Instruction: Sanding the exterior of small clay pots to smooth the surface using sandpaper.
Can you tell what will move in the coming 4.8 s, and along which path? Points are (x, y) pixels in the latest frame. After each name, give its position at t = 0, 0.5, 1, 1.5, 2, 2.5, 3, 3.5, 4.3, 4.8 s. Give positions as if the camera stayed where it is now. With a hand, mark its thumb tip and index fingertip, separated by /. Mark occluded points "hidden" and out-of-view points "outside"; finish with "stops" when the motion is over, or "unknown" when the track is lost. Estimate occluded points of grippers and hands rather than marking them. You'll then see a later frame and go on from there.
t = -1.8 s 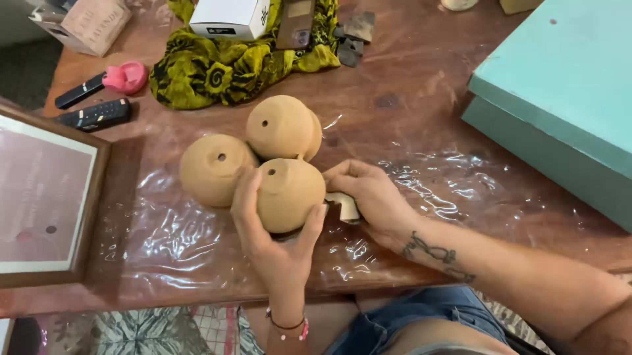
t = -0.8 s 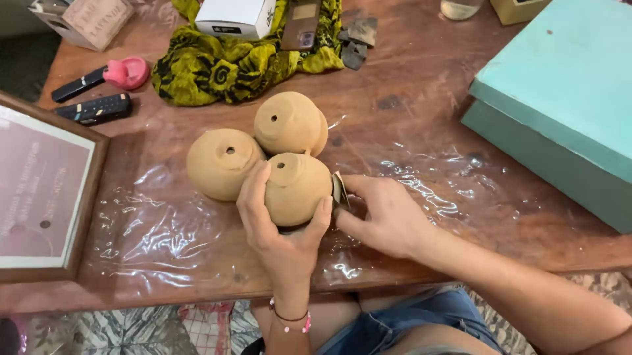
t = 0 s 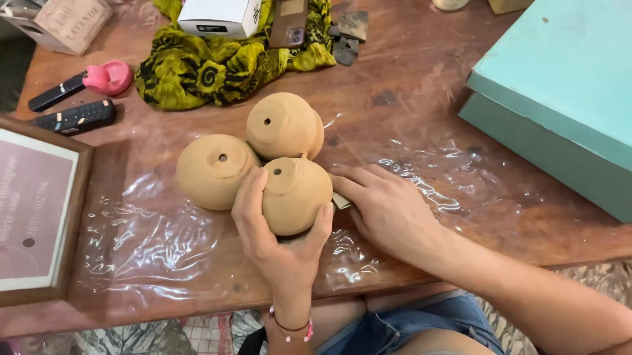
three joined clay pots: (265, 163) (266, 164) (268, 163) (267, 164) (263, 161) (260, 160) (253, 167) (256, 173) (256, 173) (273, 183)
folded beige sandpaper: (341, 200) (339, 211) (347, 210) hidden hidden hidden (419, 283) (305, 288) (223, 285) (228, 271)
left hand: (324, 199)/(259, 174) (323, 201)/(262, 176) (320, 201)/(259, 179) (318, 204)/(256, 184) (312, 204)/(252, 181) (308, 205)/(249, 183) (270, 239)/(221, 186) (292, 305)/(236, 284) (199, 291)/(184, 261) (218, 261)/(181, 254)
right hand: (351, 203)/(324, 179) (353, 212)/(330, 187) (353, 214)/(328, 191) (350, 207)/(332, 193) (353, 211)/(343, 206) (350, 220)/(334, 210) (408, 281)/(369, 282) (416, 312)/(339, 199) (271, 250)/(242, 164) (197, 239)/(163, 200)

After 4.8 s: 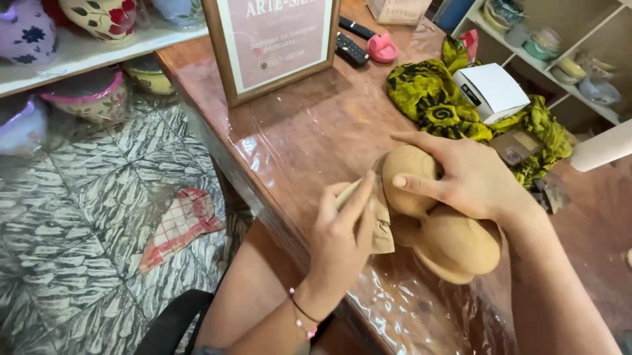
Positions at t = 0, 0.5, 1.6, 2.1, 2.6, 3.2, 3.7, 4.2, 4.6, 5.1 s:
folded beige sandpaper: (373, 217) (366, 209) (385, 208) (372, 196) (384, 196) (392, 201) (389, 197) (372, 212) (358, 223) (327, 236)
left hand: (371, 203)/(373, 174) (381, 198)/(367, 171) (398, 212)/(371, 200) (385, 199)/(354, 139) (397, 201)/(359, 122) (411, 206)/(369, 131) (412, 200)/(368, 116) (413, 209)/(373, 116) (402, 215)/(374, 103) (341, 207)/(330, 205)
right hand: (395, 180)/(388, 137) (397, 172)/(394, 146) (399, 168)/(401, 143) (401, 162)/(404, 140) (402, 162)/(405, 136) (402, 162)/(406, 135) (403, 164)/(407, 137) (405, 169)/(404, 139) (403, 172)/(400, 138) (407, 200)/(398, 159)

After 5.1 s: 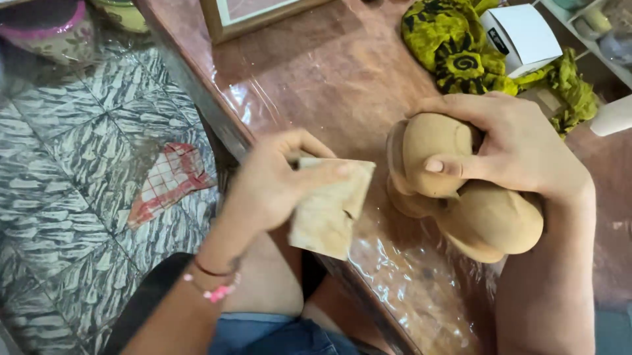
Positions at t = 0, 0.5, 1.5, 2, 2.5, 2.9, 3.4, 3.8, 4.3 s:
folded beige sandpaper: (331, 205) (344, 186) (324, 173) (394, 157) (354, 134) (404, 118) (395, 126) (394, 128) (394, 108)
left hand: (347, 172)/(334, 169) (363, 155)/(339, 124) (323, 145)/(347, 137) (385, 164)/(393, 120) (394, 148)/(394, 120) (398, 146)/(409, 98) (397, 143)/(415, 102) (390, 152)/(410, 110) (394, 146)/(407, 102)
right hand: (427, 166)/(417, 116) (424, 161)/(415, 108) (421, 159)/(411, 103) (421, 161)/(411, 112) (426, 136)/(429, 106) (430, 127)/(445, 111) (431, 128)/(441, 109) (428, 130)/(439, 106) (422, 129)/(430, 103)

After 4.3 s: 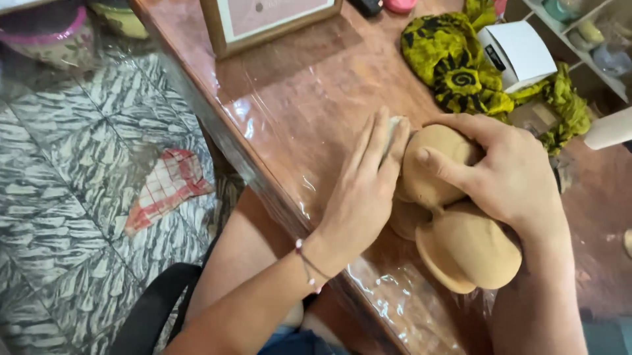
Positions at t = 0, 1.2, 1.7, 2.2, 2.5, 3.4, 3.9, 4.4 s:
three joined clay pots: (456, 205) (461, 208) (477, 222) (473, 212) (483, 206) (490, 201) (479, 182) (484, 182)
folded beige sandpaper: (393, 130) (399, 142) (385, 202) (402, 180) (411, 154) (418, 188) (360, 179) hidden
left hand: (393, 166)/(407, 125) (389, 181)/(406, 137) (359, 217)/(384, 189) (371, 200)/(401, 165) (400, 201)/(413, 162) (402, 206)/(418, 158) (402, 197)/(414, 155) (404, 210)/(411, 165)
right hand: (421, 151)/(428, 125) (421, 160)/(429, 131) (445, 192)/(435, 136) (480, 144)/(484, 109) (485, 140)/(479, 140) (476, 187)/(449, 154) (427, 234)/(467, 154) (419, 244)/(470, 154)

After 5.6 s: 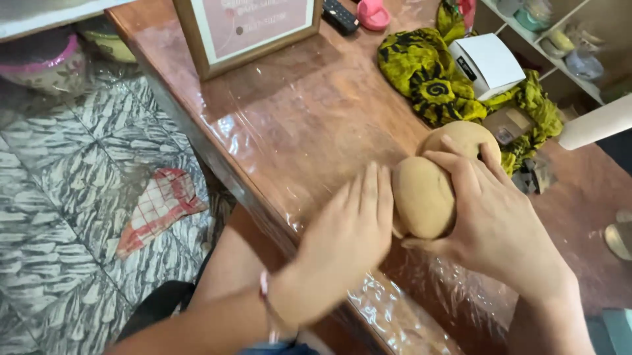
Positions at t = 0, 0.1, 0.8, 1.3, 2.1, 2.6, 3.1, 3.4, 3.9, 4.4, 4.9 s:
folded beige sandpaper: hidden hidden hidden hidden hidden hidden (391, 207) (403, 179) (407, 173) (407, 170) (403, 174)
left hand: (376, 208)/(385, 171) (379, 214)/(384, 178) (373, 180)/(384, 166) (371, 178)/(378, 170) (379, 193)/(395, 164) (355, 213)/(391, 175) (391, 255)/(396, 211) (392, 199)/(395, 174) (393, 197)/(407, 165) (389, 198)/(407, 163) (388, 207)/(403, 171)
right hand: (400, 246)/(431, 157) (401, 247)/(433, 157) (402, 250)/(427, 154) (403, 251)/(427, 155) (418, 261)/(424, 170) (439, 271)/(434, 175) (441, 263)/(442, 176) (429, 261)/(443, 174) (422, 262)/(449, 174) (417, 264)/(449, 173) (426, 258)/(452, 172)

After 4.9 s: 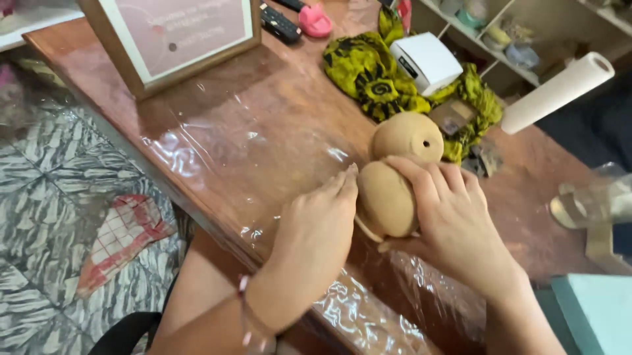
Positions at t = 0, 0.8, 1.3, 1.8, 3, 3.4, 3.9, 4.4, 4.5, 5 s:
three joined clay pots: (401, 176) (411, 173) (413, 174) (414, 168) (402, 165) (400, 168) (409, 171) stops
folded beige sandpaper: (352, 171) (342, 180) (346, 177) (352, 169) (364, 156) (359, 168) (362, 175) (365, 182) (366, 182) (375, 217)
left hand: (341, 204)/(351, 167) (392, 228)/(357, 170) (394, 230)/(365, 172) (393, 225)/(363, 168) (373, 169)/(354, 137) (407, 219)/(342, 147) (402, 191)/(349, 134) (395, 217)/(349, 148) (385, 215)/(348, 155) (380, 270)/(340, 200)
right hand: (383, 249)/(394, 163) (383, 242)/(392, 159) (381, 238)/(395, 160) (382, 234)/(391, 160) (375, 240)/(391, 157) (384, 234)/(386, 168) (389, 237)/(389, 166) (382, 243)/(391, 170) (385, 243)/(389, 169) (368, 237)/(405, 155)

